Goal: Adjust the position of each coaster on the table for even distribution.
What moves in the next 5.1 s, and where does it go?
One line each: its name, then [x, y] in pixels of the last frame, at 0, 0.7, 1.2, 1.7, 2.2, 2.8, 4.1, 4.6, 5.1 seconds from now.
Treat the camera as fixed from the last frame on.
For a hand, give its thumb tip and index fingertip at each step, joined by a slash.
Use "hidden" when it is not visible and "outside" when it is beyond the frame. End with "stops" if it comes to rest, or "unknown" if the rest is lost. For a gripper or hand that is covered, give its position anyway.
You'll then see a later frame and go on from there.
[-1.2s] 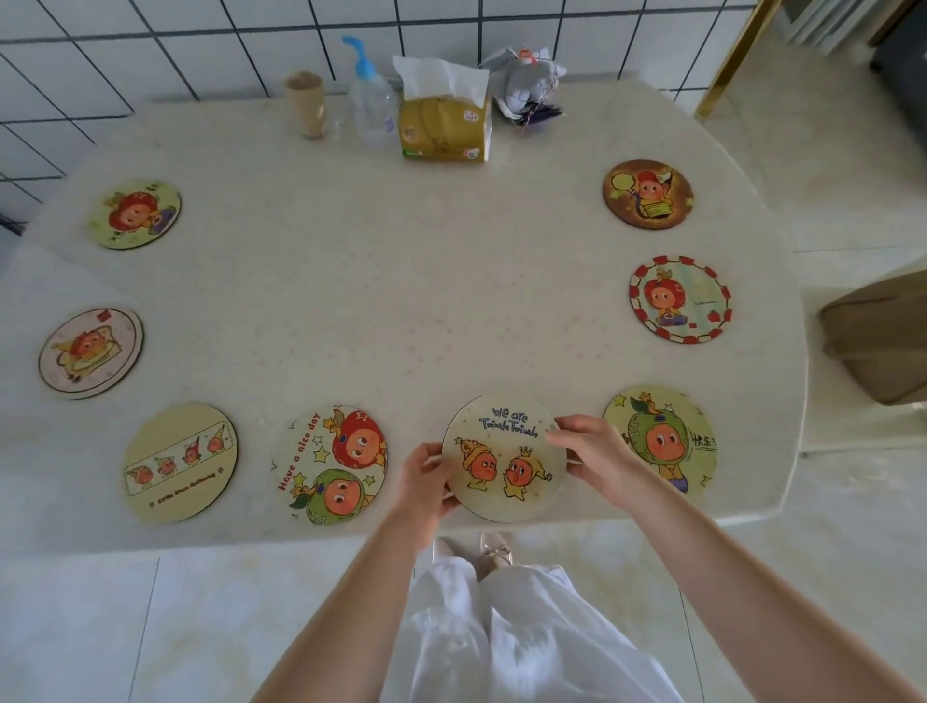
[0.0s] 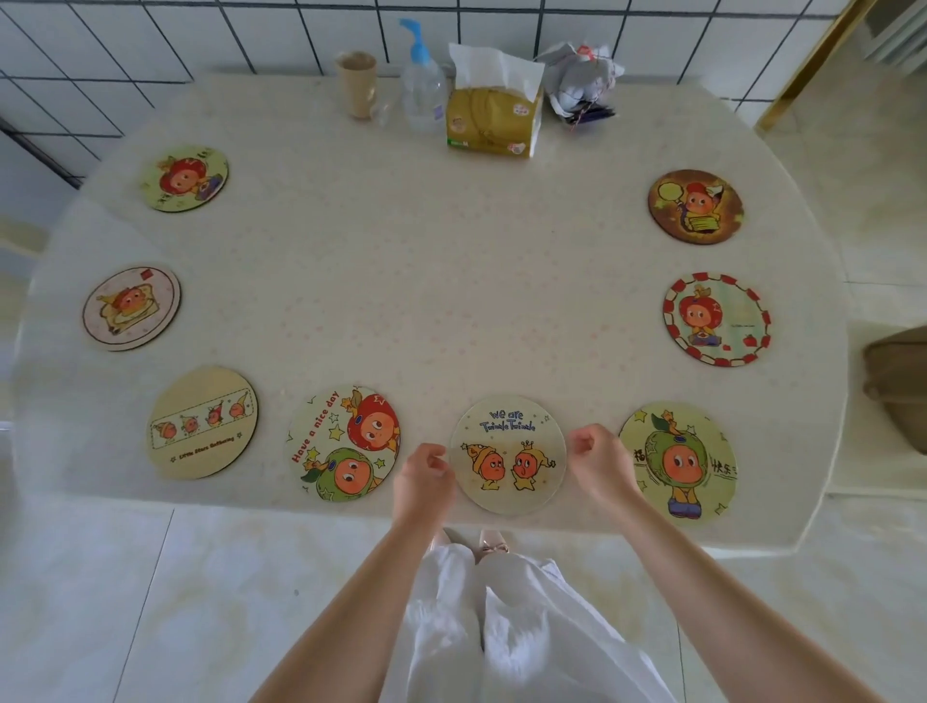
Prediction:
Have a nice day coaster: [343, 442] [339, 441] [336, 442] [334, 437] [351, 440] [372, 433] stops
tan coaster with four-character strip: [203, 422] [203, 422] [203, 422] [203, 422] [203, 422] [203, 422] [176, 423] [181, 434] [184, 439]
left hand: [442, 468]/[448, 452] [292, 479]/[276, 457] [296, 477]/[297, 460] [278, 425]/[277, 404] [295, 420]/[299, 401] [219, 430]/[234, 403] [115, 422]/[119, 402] [107, 428]/[120, 414] [84, 383]/[96, 365]
right hand: [578, 453]/[571, 439] [384, 417]/[393, 400] [381, 403]/[386, 396] [381, 451]/[379, 446] [392, 470]/[390, 464] [351, 421]/[348, 426] [209, 428]/[207, 427] [213, 439]/[217, 434] [214, 395]/[220, 387]

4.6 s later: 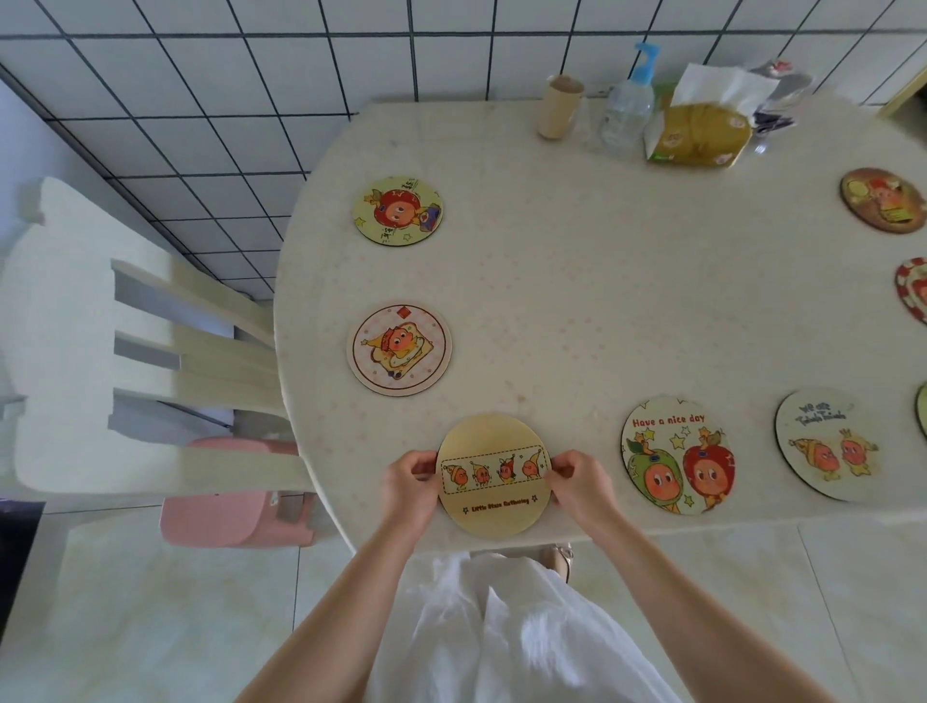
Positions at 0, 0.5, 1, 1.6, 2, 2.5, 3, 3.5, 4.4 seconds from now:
pink toast character coaster: [398, 348] [398, 348] [401, 350] [400, 346] [409, 332] [416, 332] stops
left hand: [441, 478]/[445, 461] [395, 434]/[397, 413] [365, 378]/[356, 361] [357, 370]/[360, 351] [365, 336]/[361, 321] [368, 333]/[366, 316] [356, 305]/[358, 282] [377, 256]/[365, 249] [368, 224]/[363, 201]
right hand: [550, 473]/[544, 468] [539, 427]/[531, 419] [471, 343]/[463, 342] [436, 324]/[437, 320] [449, 315]/[449, 315] [461, 327]/[465, 327] [476, 283]/[470, 286] [442, 181]/[441, 178] [449, 217]/[445, 213]

